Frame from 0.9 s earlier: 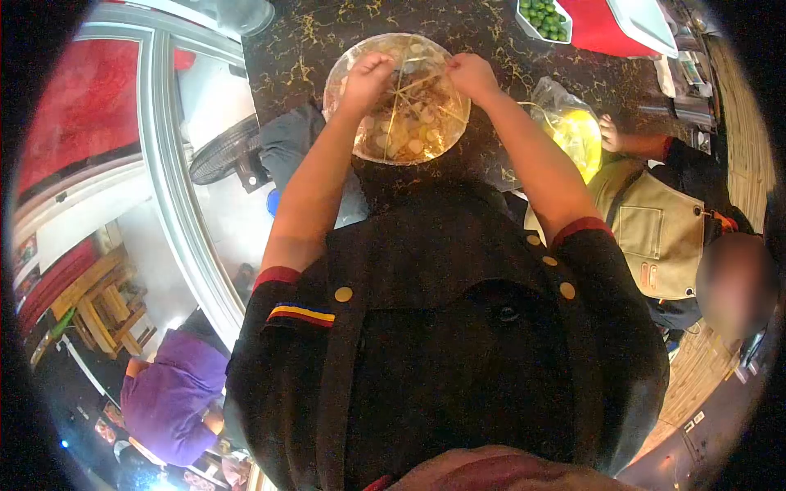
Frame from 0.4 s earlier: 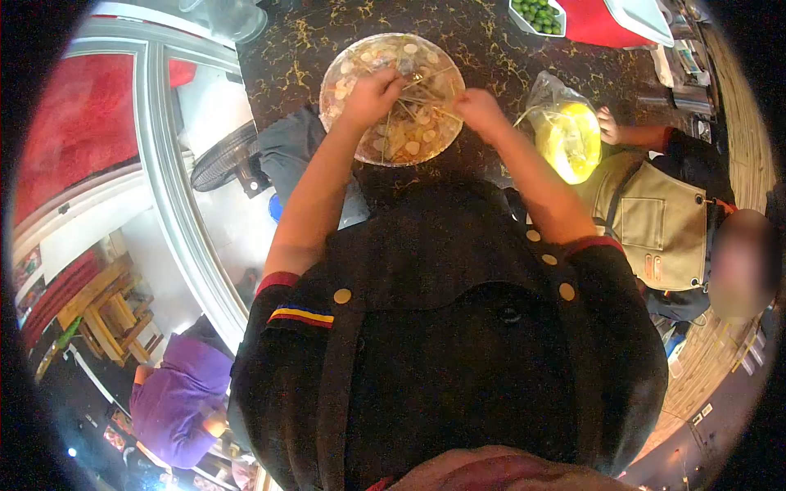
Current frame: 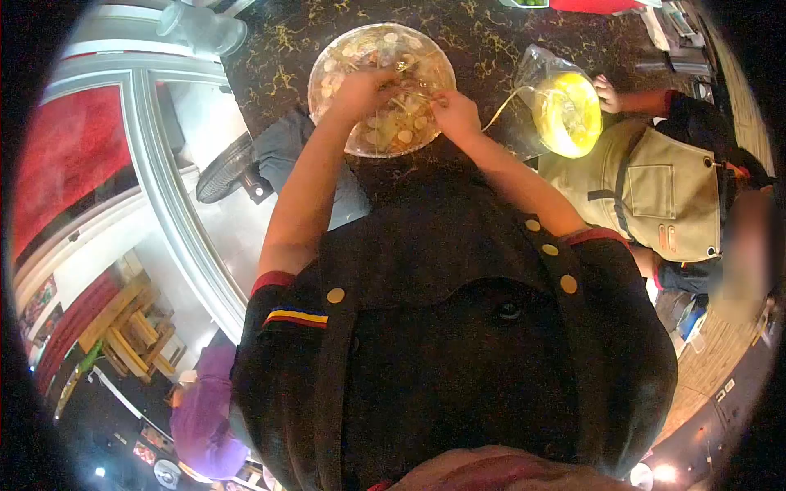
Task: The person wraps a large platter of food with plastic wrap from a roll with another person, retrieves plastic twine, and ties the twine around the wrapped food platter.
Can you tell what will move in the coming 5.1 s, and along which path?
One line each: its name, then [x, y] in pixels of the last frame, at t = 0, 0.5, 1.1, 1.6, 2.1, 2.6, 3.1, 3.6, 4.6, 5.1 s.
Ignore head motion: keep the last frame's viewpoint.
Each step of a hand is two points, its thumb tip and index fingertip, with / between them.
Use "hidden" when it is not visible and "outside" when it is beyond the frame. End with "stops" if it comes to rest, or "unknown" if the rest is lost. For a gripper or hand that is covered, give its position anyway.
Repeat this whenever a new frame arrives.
yellow plastic twine: [411, 86] [414, 90] [410, 85] [410, 89] [375, 79] [367, 80] [367, 85] [362, 93] [371, 80] [372, 88]
right hand: [434, 103]/[437, 97] [432, 102]/[437, 96] [432, 99]/[436, 93] [432, 99]/[436, 94] [358, 40]/[367, 41] [359, 36]/[361, 37] [353, 50]/[359, 51] [354, 71]/[359, 68] [351, 59]/[357, 64] [398, 81]/[405, 88]

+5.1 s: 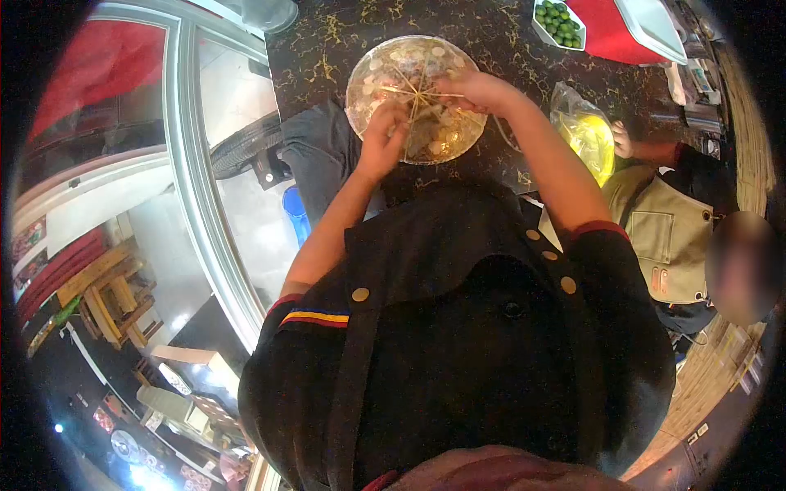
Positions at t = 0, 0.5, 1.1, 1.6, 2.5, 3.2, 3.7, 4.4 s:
yellow plastic twine: [418, 96] [418, 94] [441, 103] [448, 95] [424, 93] [421, 96] [417, 93] [417, 89]
left hand: [407, 125]/[404, 123] [404, 112]/[399, 109] [421, 111]/[418, 112] [399, 42]/[399, 33] [425, 98]/[421, 88] [352, 72]/[360, 83] [370, 62]/[372, 73] [421, 46]/[428, 51]
right hand: [443, 95]/[446, 103] [433, 79]/[423, 84] [419, 64]/[416, 64] [424, 83]/[419, 89] [419, 88]/[417, 89] [464, 81]/[460, 81] [444, 54]/[437, 63] [414, 91]/[408, 94]

